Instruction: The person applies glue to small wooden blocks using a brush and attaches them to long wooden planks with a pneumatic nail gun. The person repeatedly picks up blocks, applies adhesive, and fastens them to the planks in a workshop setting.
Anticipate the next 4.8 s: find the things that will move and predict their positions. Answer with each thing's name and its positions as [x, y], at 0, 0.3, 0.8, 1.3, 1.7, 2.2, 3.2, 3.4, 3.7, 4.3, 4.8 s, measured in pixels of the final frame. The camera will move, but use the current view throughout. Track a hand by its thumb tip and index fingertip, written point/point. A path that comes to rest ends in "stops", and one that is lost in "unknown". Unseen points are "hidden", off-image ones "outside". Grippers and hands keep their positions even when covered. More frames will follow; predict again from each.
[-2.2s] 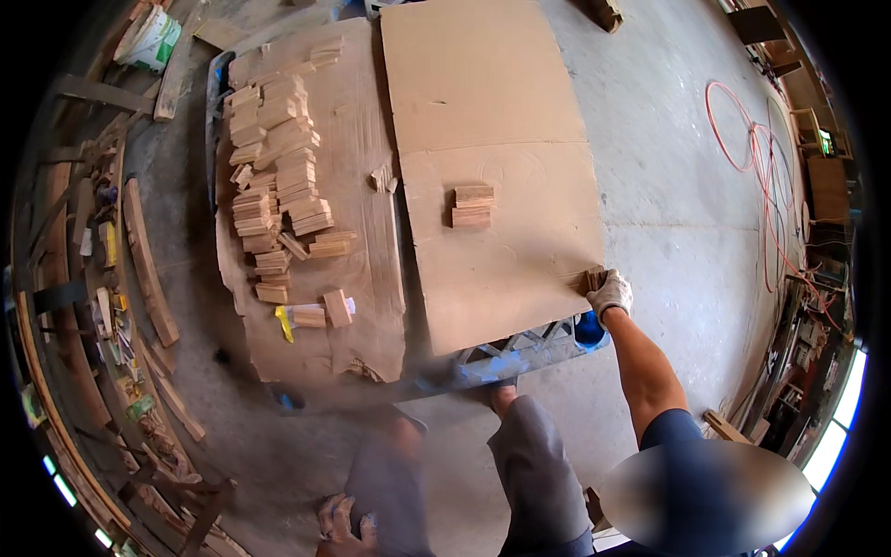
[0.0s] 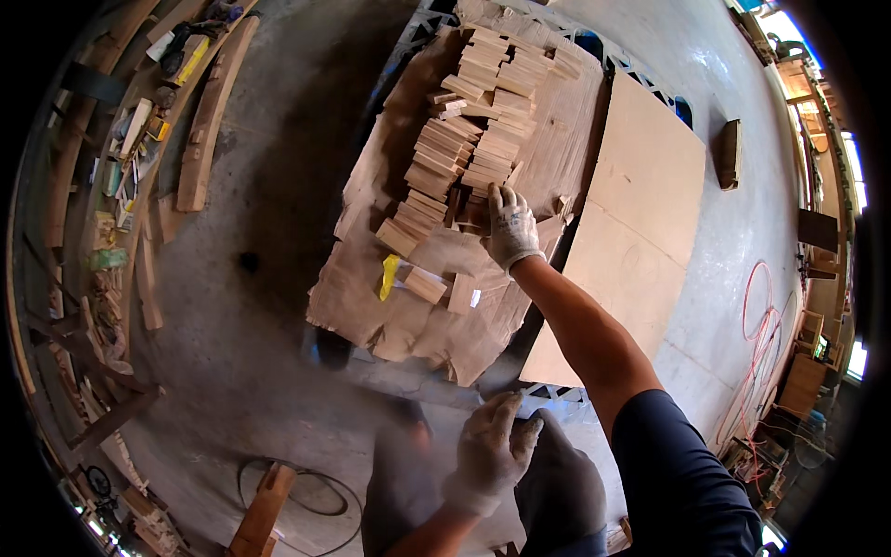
bunch of small wooden blocks: [476, 213] [473, 217] [534, 514] outside hidden hidden outside outside outside outside outside
left hand: [536, 422]/[517, 397] [535, 416]/[520, 391] [469, 528]/[453, 510] outside outside unknown
right hand: [480, 228]/[491, 187] [477, 232]/[495, 194] [534, 538]/[529, 509] outside unknown

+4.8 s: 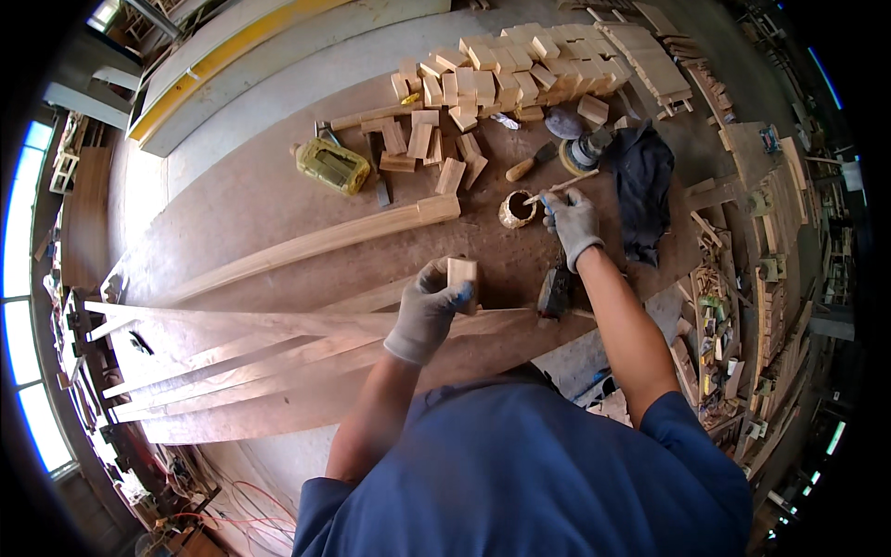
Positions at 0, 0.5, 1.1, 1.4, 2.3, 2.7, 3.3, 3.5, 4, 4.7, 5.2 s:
small wooden block: [462, 284] [459, 280] [448, 272] [457, 274] [463, 246] [474, 241] [477, 247] [475, 246] [474, 246] [465, 247] [454, 241]
glue brush: [561, 187] [561, 192] [566, 201] [560, 208] [576, 217] [574, 230] [565, 230] [567, 243] [567, 253] [580, 246] [558, 299]
left hand: [464, 284]/[463, 264] [460, 283]/[464, 263] [459, 277]/[464, 261] [447, 264]/[466, 261] [442, 245]/[463, 235] [461, 246]/[479, 234] [461, 250]/[484, 236] [474, 257]/[484, 237] [450, 245]/[477, 232] [439, 243]/[472, 232] [456, 255]/[464, 232]
right hand: [544, 193]/[548, 194] [549, 192]/[546, 195] [551, 199]/[548, 200] [540, 206]/[538, 206] [587, 211]/[579, 211] [600, 225]/[587, 221] [579, 226]/[567, 223] [575, 240]/[562, 236] [572, 250]/[563, 245] [583, 246]/[575, 240] [560, 304]/[554, 299]

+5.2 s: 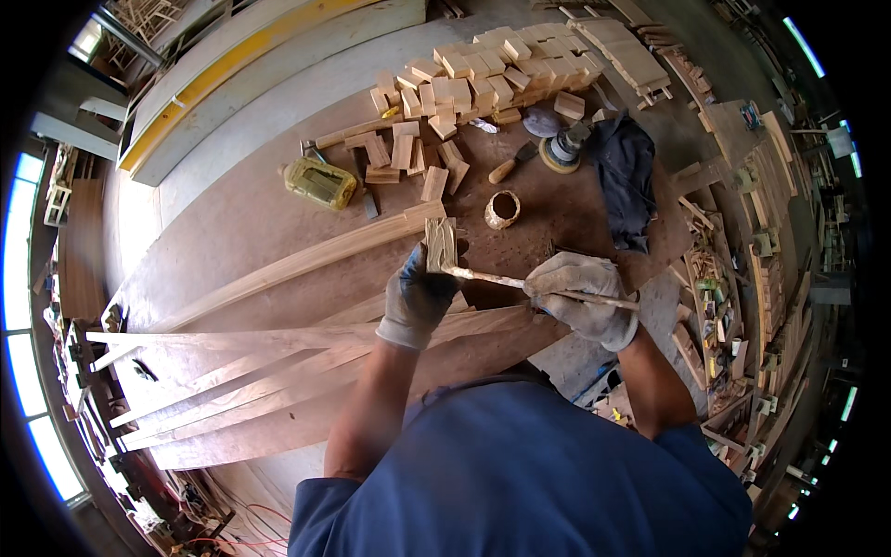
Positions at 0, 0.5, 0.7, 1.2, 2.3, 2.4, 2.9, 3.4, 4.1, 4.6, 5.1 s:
small wooden block: [440, 245] [444, 250] [438, 243] [436, 241] [428, 293] [421, 295] [435, 325] [475, 314] stops
glue brush: [540, 287] [548, 240] [538, 273] [539, 265] [538, 188] [539, 194] [545, 207] stops
long wooden plank: [299, 337] [299, 337] [299, 337] [299, 337] [299, 337] [299, 337] [299, 337] [318, 330] [331, 329] stops
left hand: [442, 258]/[450, 236] [419, 253]/[447, 235] [430, 253]/[447, 236] [424, 249]/[442, 232] [423, 304]/[427, 272] [420, 312]/[416, 280] [438, 339]/[439, 306] [465, 325]/[472, 302] [471, 329]/[485, 299] [478, 327]/[484, 298] [477, 324]/[487, 306]
right hand: [546, 293]/[539, 290] [555, 247]/[544, 240] [547, 280]/[537, 278] [546, 274]/[538, 269] [528, 184]/[527, 188] [517, 203]/[523, 204] [515, 328]/[513, 301] [486, 324]/[485, 298] [487, 332]/[488, 306] [493, 329]/[495, 317] [488, 322]/[493, 319]

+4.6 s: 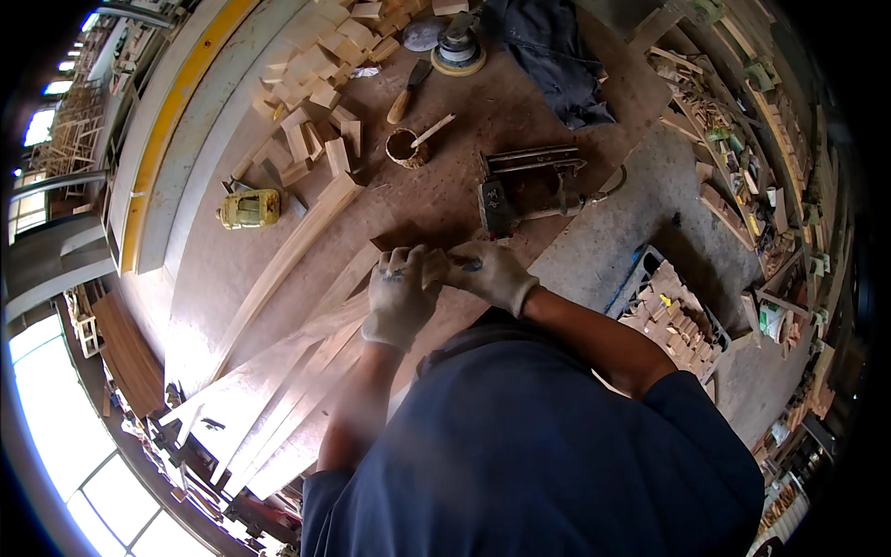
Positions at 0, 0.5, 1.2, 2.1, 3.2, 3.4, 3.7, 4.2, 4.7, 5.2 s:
pneumatic nail gun: [526, 191] [526, 191] [523, 192] [508, 233] [502, 236] [505, 236] [509, 226] [403, 223] [362, 252] [353, 261]
long wooden plank: [313, 330] [313, 330] [311, 331] [308, 332] [308, 332] [308, 332] [305, 336] [296, 340] stops
left hand: [433, 279]/[426, 248] [433, 275]/[436, 253] [433, 278]/[431, 253] [432, 279]/[428, 256] [435, 277]/[432, 254] [433, 277]/[431, 255] [436, 277]/[433, 256] [461, 244]/[457, 237] [476, 225]/[476, 213] [474, 224]/[467, 216]
right hand: [445, 278]/[450, 260] [442, 270]/[452, 262] [536, 208]/[523, 179] [513, 255]/[504, 239] [506, 256]/[500, 243] [508, 255]/[505, 242] [509, 250]/[506, 233] [445, 249]/[434, 226] [405, 261]/[406, 240] [394, 260]/[397, 229]

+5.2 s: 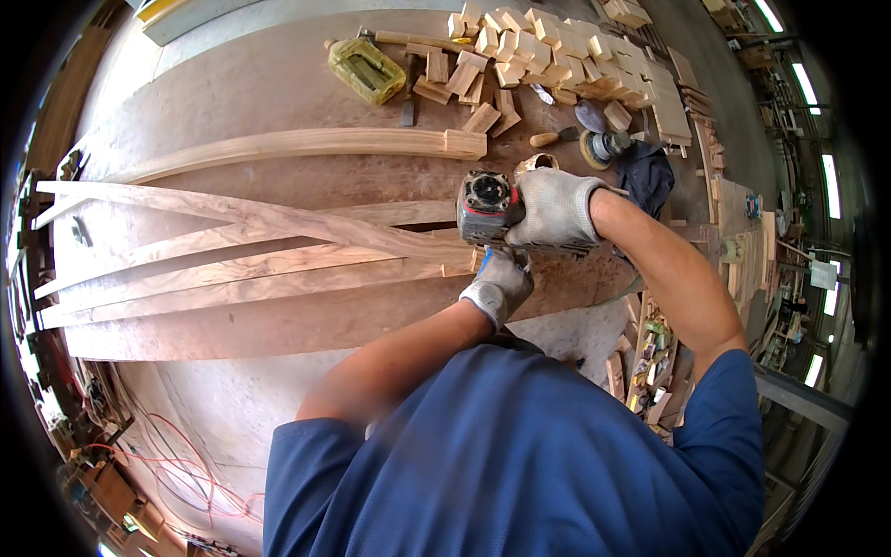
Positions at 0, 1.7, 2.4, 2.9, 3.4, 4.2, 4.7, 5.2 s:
pneumatic nail gun: [497, 210] [534, 212] [579, 260] [583, 273] stops
long wooden plank: [271, 219] [274, 215] [262, 218] [226, 202] [249, 204] [294, 287] [264, 418] [450, 341]
left hand: [523, 260]/[517, 250] [506, 261]/[507, 256] [476, 261]/[484, 252] [475, 261]/[480, 245] [271, 229]/[248, 229] [141, 253]/[173, 223] outside/[183, 507] [402, 468]/[386, 449]
right hand: [520, 240]/[529, 220] [553, 250]/[558, 230] [572, 284]/[583, 260] [490, 276]/[496, 242] [543, 302]/[547, 276] [579, 364]/[601, 336] [491, 363]/[495, 345] [700, 515]/[742, 416]

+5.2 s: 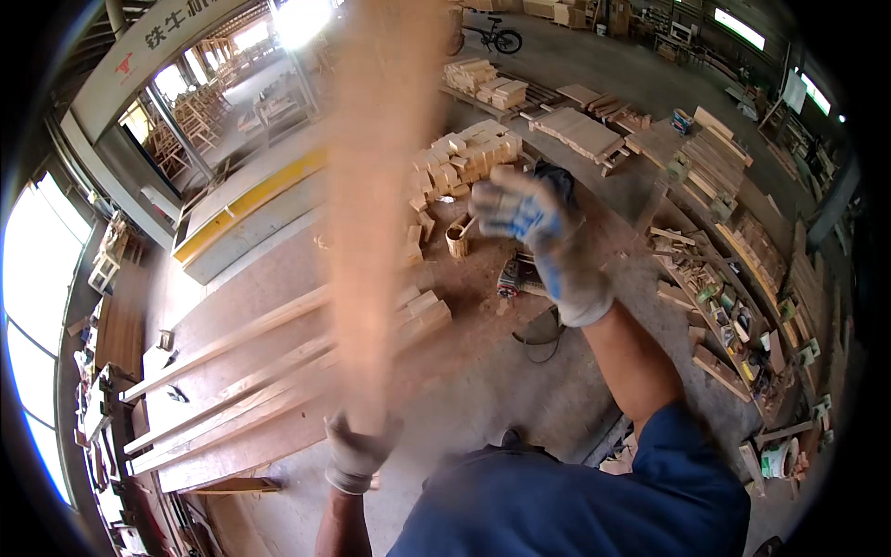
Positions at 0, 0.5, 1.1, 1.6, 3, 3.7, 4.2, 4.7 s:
long wooden plank: [369, 292] [467, 421] [335, 415] [267, 375] [309, 342] [295, 332] [309, 328] [305, 328]
left hand: [397, 421]/[379, 402] [463, 450]/[457, 410] [346, 421]/[360, 404] [289, 385]/[296, 380] [293, 359]/[292, 341] [353, 335]/[341, 318] [402, 268]/[390, 262] [424, 245]/[411, 244]
right hand: [538, 230]/[502, 177] [585, 293]/[567, 299] [647, 293]/[630, 294] [625, 330]/[610, 333] [456, 328]/[466, 331] [460, 318]/[466, 326] [447, 334]/[453, 342] [478, 325]/[482, 331]

